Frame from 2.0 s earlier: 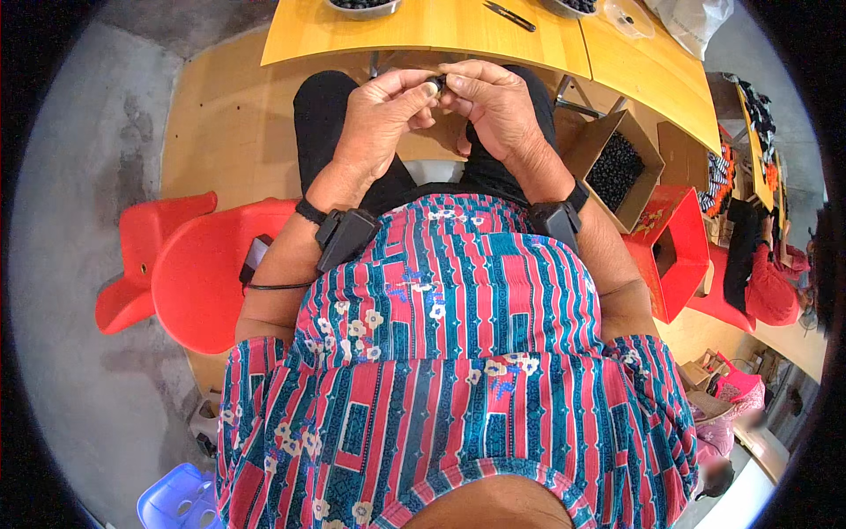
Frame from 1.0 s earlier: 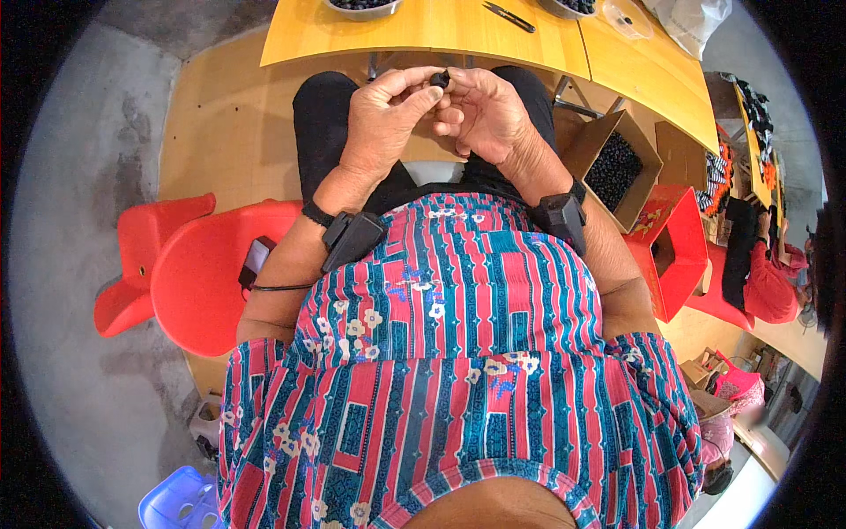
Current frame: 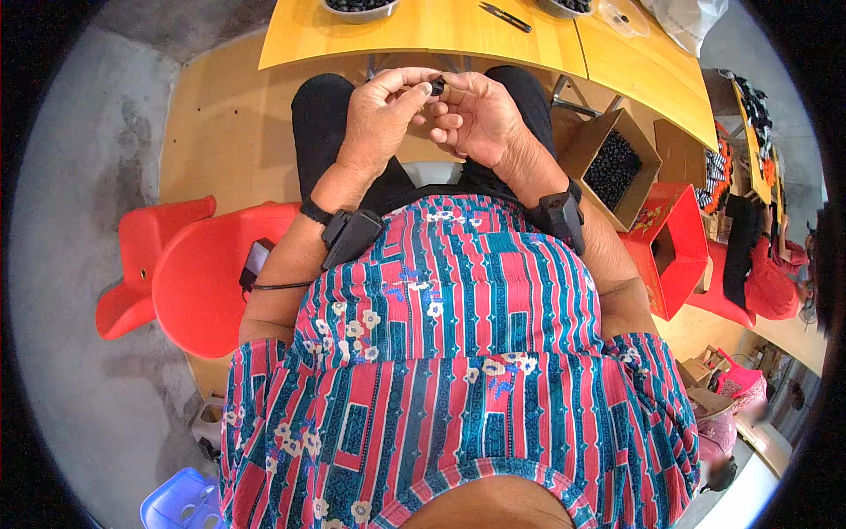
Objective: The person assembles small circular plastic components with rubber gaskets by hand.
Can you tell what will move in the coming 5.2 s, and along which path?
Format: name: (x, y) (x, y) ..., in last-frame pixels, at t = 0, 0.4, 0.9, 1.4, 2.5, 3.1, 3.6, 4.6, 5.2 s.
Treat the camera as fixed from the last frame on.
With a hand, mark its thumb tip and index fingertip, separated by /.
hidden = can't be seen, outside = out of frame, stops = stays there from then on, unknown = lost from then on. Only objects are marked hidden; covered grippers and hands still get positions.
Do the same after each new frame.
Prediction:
small round black plastic component: (436, 86) hidden hidden hidden (438, 93) (436, 91) (443, 94) (443, 78) (479, 52)
left hand: (425, 88)/(435, 79) (430, 90)/(431, 78) (429, 93)/(429, 78) (428, 96)/(426, 82) (435, 93)/(453, 84) (442, 93)/(456, 75) (448, 97)/(461, 81) (439, 86)/(441, 86) (407, 112)/(418, 106)
right hand: (453, 74)/(435, 92) (446, 82)/(430, 93) (443, 76)/(438, 102) (438, 83)/(424, 100) (434, 99)/(428, 99) (435, 102)/(432, 96) (440, 102)/(443, 106) (463, 75)/(448, 69) (487, 53)/(477, 58)

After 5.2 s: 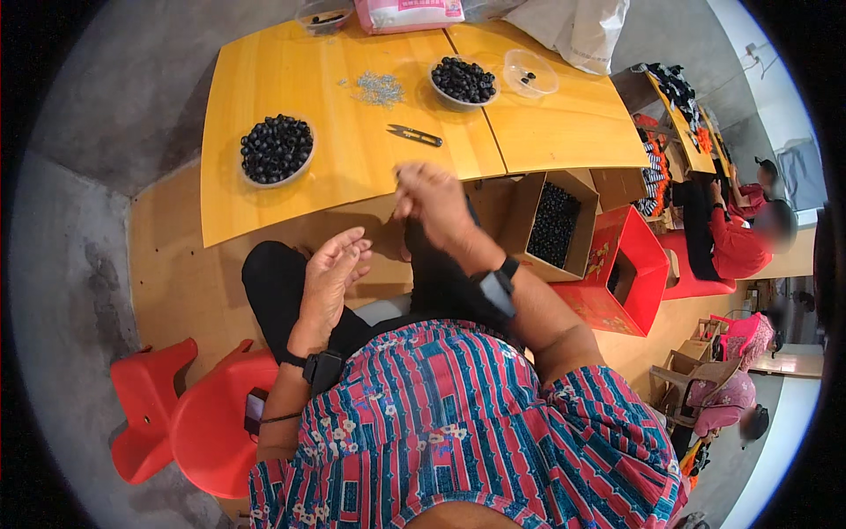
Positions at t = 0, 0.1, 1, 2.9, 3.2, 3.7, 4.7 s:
small round black plastic housing: hidden hidden hidden (347, 257) (344, 256) (345, 258) (337, 234)
left hand: (352, 246)/(360, 234) (347, 253)/(354, 240) (347, 270)/(355, 256) (342, 261)/(351, 260) (337, 259)/(349, 254) (339, 261)/(352, 255) (331, 240)/(344, 233)
right hand: (404, 173)/(398, 178) (435, 121)/(428, 126) (355, 161)/(352, 159) (355, 260)/(346, 253) (407, 115)/(398, 102) (392, 127)/(386, 118) (349, 199)/(337, 194)

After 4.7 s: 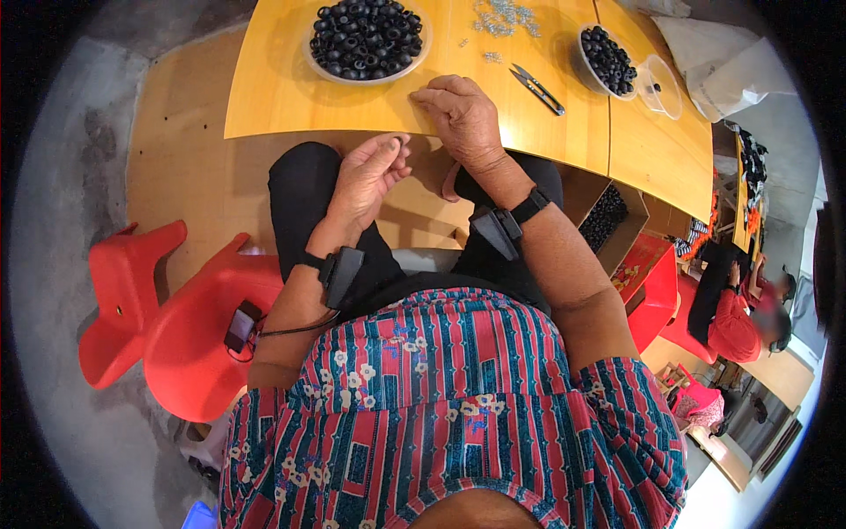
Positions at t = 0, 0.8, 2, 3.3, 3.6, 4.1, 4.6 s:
small round black plastic housing: (399, 139) (414, 139) (432, 143) (436, 153) stops
left hand: (391, 143)/(406, 141) (412, 149)/(420, 135) (432, 152)/(436, 145) (429, 157)/(437, 150) stops
right hand: (428, 107)/(418, 96) (442, 138)/(438, 133) (436, 154)/(425, 136) (452, 47)/(449, 39) (441, 36)/(427, 33) (441, 39)/(438, 34) (437, 38)/(435, 31)

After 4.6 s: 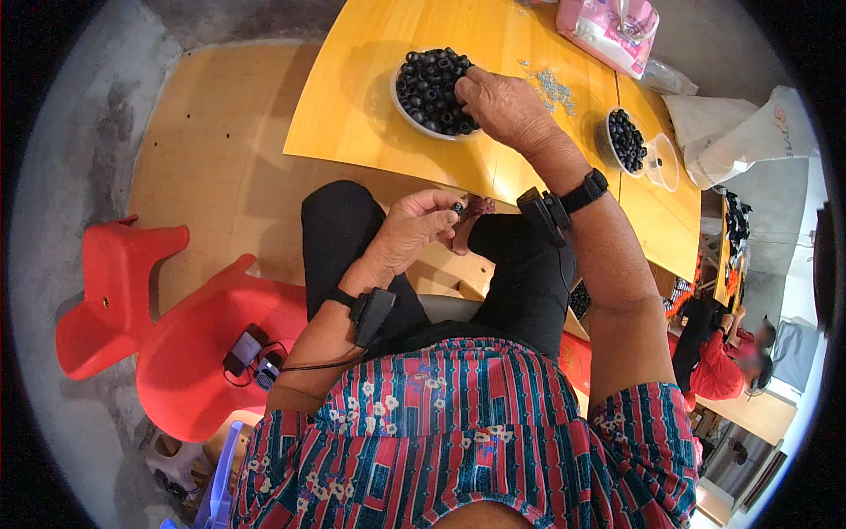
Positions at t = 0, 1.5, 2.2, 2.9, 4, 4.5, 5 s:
small round black plastic housing: (457, 208) (446, 201) (449, 197) (473, 197) (473, 199) (475, 189) (469, 185)
small black plastic insert cap: hidden hidden (472, 189) (486, 201) (482, 201) (490, 191) (496, 182)
left hand: (453, 218)/(460, 206) (440, 206)/(446, 200) (446, 208)/(449, 194) (472, 209)/(476, 190) (479, 216)/(477, 190) (470, 198)/(476, 181) (453, 180)/(466, 175)
right hand: (474, 101)/(472, 93) (486, 151)/(496, 144) (483, 193)/(469, 180) (495, 204)/(487, 190) (490, 200)/(483, 195) (489, 192)/(484, 187) (504, 186)/(495, 180)

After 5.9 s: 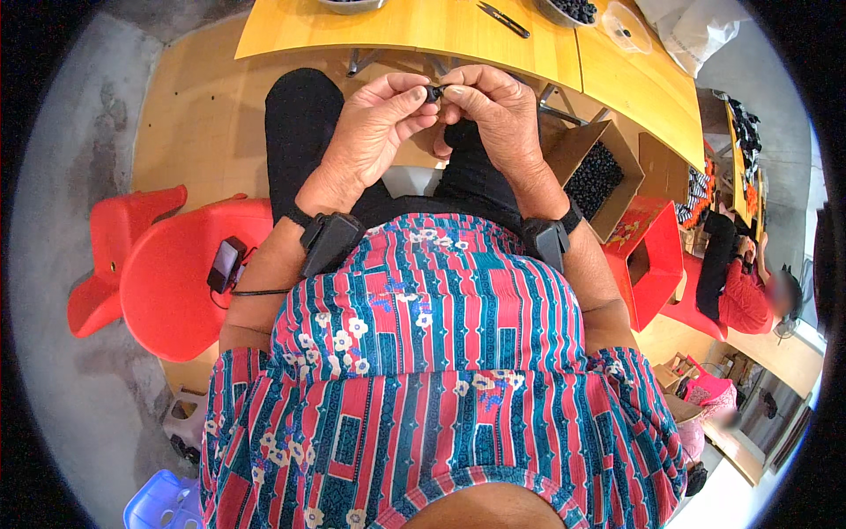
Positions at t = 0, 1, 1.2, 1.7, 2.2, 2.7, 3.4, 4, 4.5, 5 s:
right hand: (452, 90)/(444, 84) (450, 93)/(450, 90) (449, 94)/(451, 87) (445, 97)/(446, 98) (444, 91)/(442, 87) (446, 89)/(443, 92) (442, 96)/(441, 91) (447, 99)/(448, 95) (448, 102)/(445, 97) (440, 106)/(445, 103)

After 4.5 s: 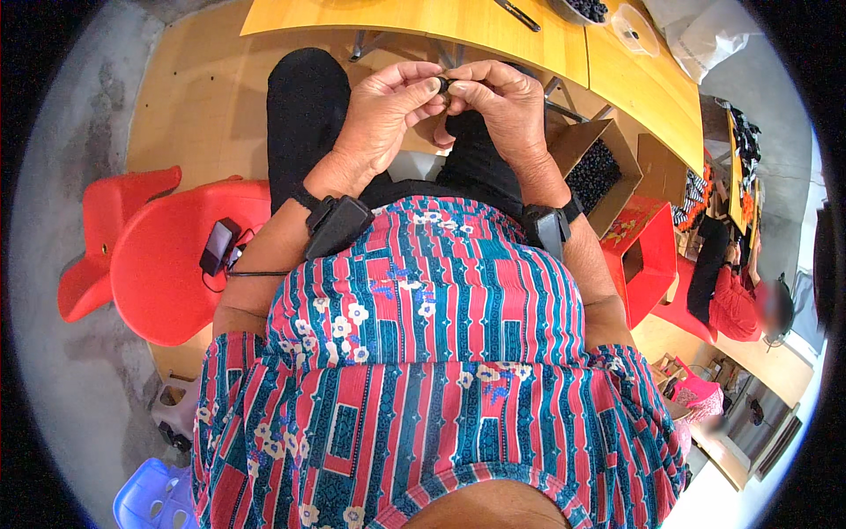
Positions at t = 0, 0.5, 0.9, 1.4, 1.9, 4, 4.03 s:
right hand: (457, 85)/(454, 80) (449, 89)/(454, 86) (449, 92)/(446, 87) (455, 94)/(454, 84) (458, 96)/(434, 73) stops

